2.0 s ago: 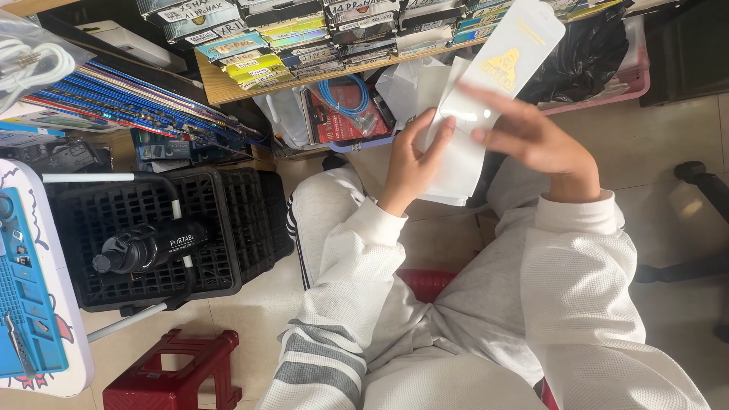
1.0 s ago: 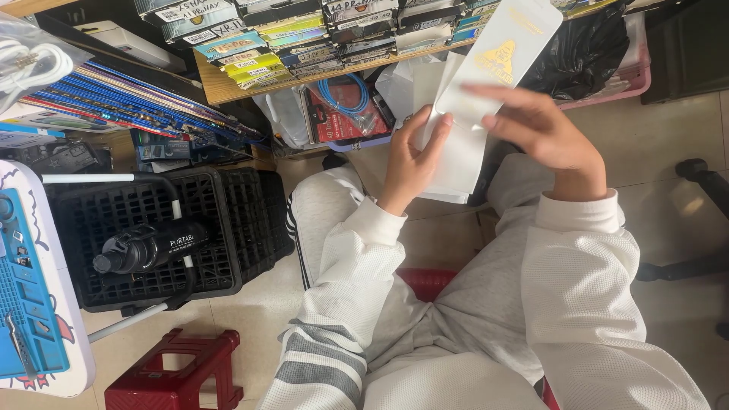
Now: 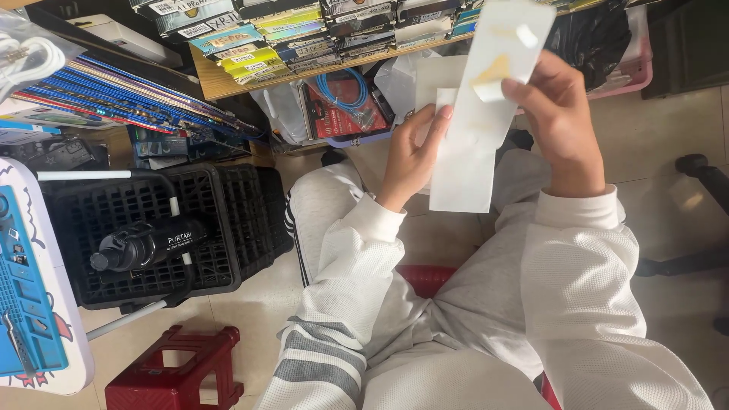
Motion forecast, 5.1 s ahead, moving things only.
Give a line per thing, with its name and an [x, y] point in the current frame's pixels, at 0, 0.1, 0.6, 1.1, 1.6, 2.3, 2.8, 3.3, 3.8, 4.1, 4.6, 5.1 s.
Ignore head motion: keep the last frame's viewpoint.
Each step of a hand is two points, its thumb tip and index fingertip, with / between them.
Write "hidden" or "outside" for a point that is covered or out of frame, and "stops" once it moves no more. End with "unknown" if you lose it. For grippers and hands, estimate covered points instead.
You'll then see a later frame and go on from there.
stack of white paper sleeves: [433, 91] [433, 91] [442, 91] [439, 93] [440, 94] [436, 89] [457, 121] [457, 130] [458, 132] [461, 133] [462, 130] [464, 127]
screen protector with gold logo: [497, 71] [518, 51] [556, 34] [509, 63] [494, 89] hidden hidden hidden hidden hidden hidden hidden
white paper sleeve: [465, 154] [464, 151] [470, 156] [464, 157] [462, 159] [460, 152] [612, 117] [583, 241] [550, 264] [556, 265] [574, 258] [568, 252]
left hand: [447, 111]/[439, 140] [448, 112]/[443, 137] [460, 120]/[452, 142] [456, 117]/[454, 138] [459, 118]/[455, 140] [446, 108]/[452, 129] [452, 108]/[467, 106] [451, 111]/[464, 105] [450, 111]/[463, 108] [455, 115]/[466, 111] stops
right hand: [506, 82]/[500, 64] [528, 67]/[525, 49] [553, 50]/[570, 17] [517, 75]/[516, 54] [529, 65]/[541, 27] [482, 116]/[475, 93] [670, 104]/[664, 100] [617, 248]/[616, 246] [570, 272]/[574, 272] [571, 275]/[575, 275] [593, 269]/[593, 267] [583, 262]/[590, 262]

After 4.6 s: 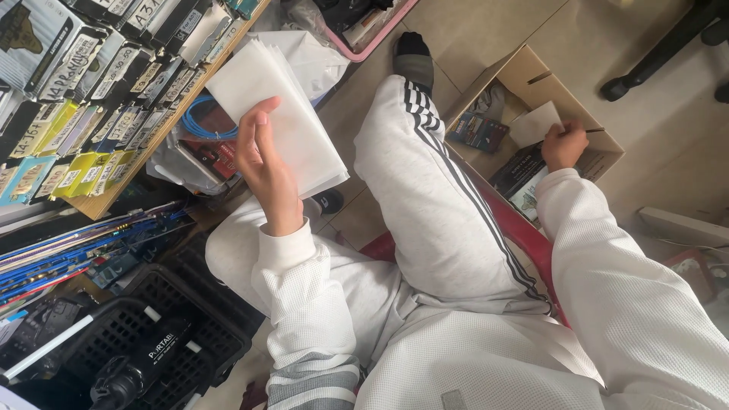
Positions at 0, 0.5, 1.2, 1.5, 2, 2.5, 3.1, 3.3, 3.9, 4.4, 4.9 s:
stack of white paper sleeves: [282, 120] [285, 114] [265, 128] [246, 128] [221, 113] [212, 112] [213, 113] [214, 116] [215, 113] [215, 109] [209, 112]
screen protector with gold logo: hidden hidden hidden hidden hidden hidden outside outside [238, 37] [229, 39] [231, 42]
white paper sleeve: hidden hidden hidden hidden [261, 92] [274, 123] [267, 127] [263, 125] [273, 143] stops
left hand: [257, 114]/[275, 98] [261, 111]/[280, 97] [244, 127]/[252, 102] [240, 126]/[234, 108] [241, 116]/[227, 94] [251, 126]/[259, 140] [249, 126]/[255, 156] [242, 124]/[259, 146] [245, 124]/[265, 134] [244, 121]/[262, 118] [241, 127]/[260, 124]
right hand: [559, 126]/[559, 124] [547, 123]/[555, 119] [434, 17]/[437, 13] [218, 28]/[223, 15] [253, 17]/[253, 14] [266, 52]/[271, 65] outside outside [256, 10]/outside [251, 84]/[216, 59] [264, 126]/[228, 111]

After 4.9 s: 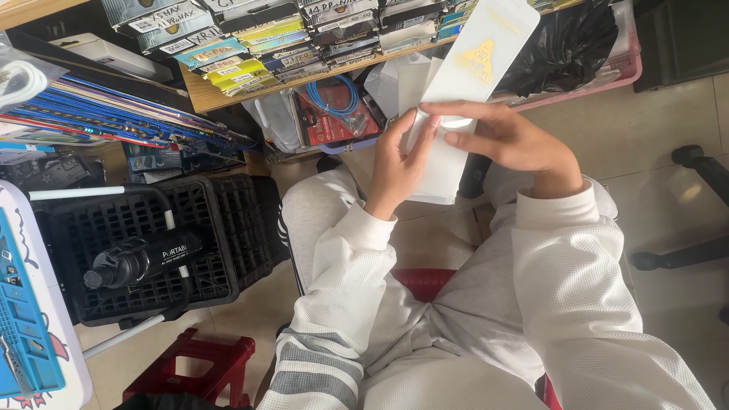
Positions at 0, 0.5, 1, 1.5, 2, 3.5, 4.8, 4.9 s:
stack of white paper sleeves: [415, 97] [424, 98] [421, 99] [407, 94] [400, 95] [419, 99] stops
screen protector with gold logo: [478, 63] [488, 67] [487, 65] [470, 58] [457, 54] [484, 65] stops
left hand: [435, 122]/[440, 128] [444, 124]/[426, 149] [442, 124]/[427, 147] [431, 118]/[436, 127] [425, 113]/[429, 109] [440, 123]/[443, 134] stops
right hand: [450, 132]/[427, 105] [487, 81]/[491, 33] [501, 63]/[519, 4] [468, 109]/[448, 79] [459, 128]/[437, 96] [499, 67]/[526, 2] [461, 122]/[441, 86] [478, 92]/[480, 38]

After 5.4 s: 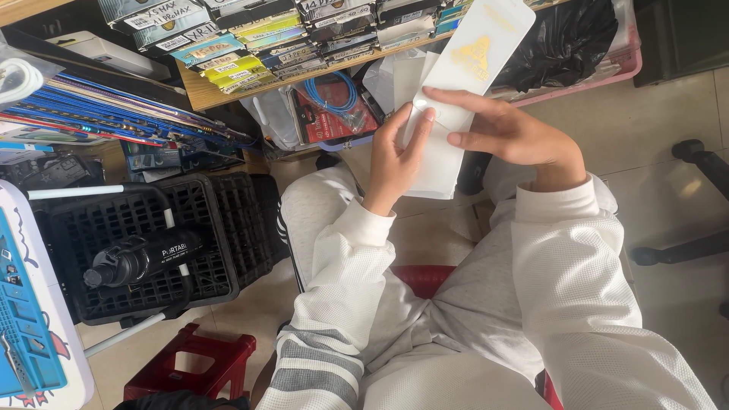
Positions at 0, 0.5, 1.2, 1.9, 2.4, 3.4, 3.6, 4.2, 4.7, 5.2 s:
right hand: [454, 137]/[429, 93] [471, 91]/[468, 37] [490, 68]/[493, 20] [473, 91]/[462, 49] [449, 136]/[424, 99] [490, 70]/[511, 2] [476, 93]/[477, 34] [484, 93]/[471, 50] [453, 137]/[427, 99] [492, 67]/[507, 5]

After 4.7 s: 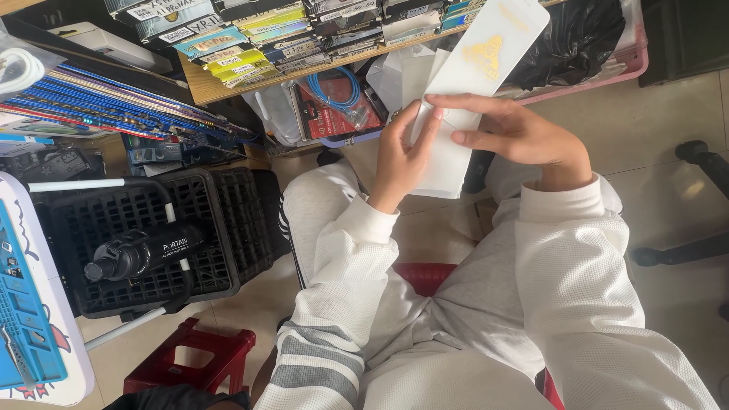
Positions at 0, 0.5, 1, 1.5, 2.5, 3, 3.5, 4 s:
screen protector with gold logo: [484, 57] [492, 59] [488, 55] [471, 49] [471, 67] [529, 22] [487, 52] [466, 86]
left hand: [439, 112]/[442, 119] [445, 115]/[444, 129] [442, 113]/[443, 123] [429, 108]/[434, 112] [427, 103]/[417, 135] [439, 110]/[434, 135] [433, 107]/[439, 124] [436, 111]/[441, 127]
right hand: [458, 133]/[433, 94] [499, 62]/outside [485, 83]/[482, 31] [462, 137]/[435, 99] [482, 86]/[474, 54] [525, 41]/outside [494, 68]/[499, 25] [493, 68]/[499, 41]

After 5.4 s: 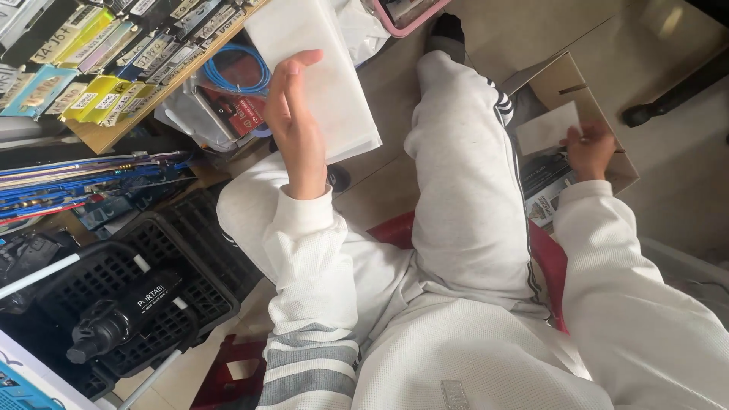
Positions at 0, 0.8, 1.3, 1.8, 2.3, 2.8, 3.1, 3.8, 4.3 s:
stack of white paper sleeves: [319, 74] [320, 72] [300, 70] [277, 74] [293, 75] [298, 57] [292, 44] [275, 50] [271, 44]
white paper sleeve: hidden hidden hidden [316, 53] [328, 62] [335, 66] [337, 70] [326, 89] [325, 89]
left hand: [289, 68]/[322, 62] [300, 68]/[320, 54] [295, 67]/[298, 52] [298, 57]/[244, 16] [319, 65]/[313, 62] [327, 68]/[324, 78] [325, 65]/[325, 78] [304, 57]/[314, 60] [302, 60]/[311, 56]
right hand: [575, 128]/[580, 128] [582, 124]/[583, 113] outside outside outside outside outside outside outside

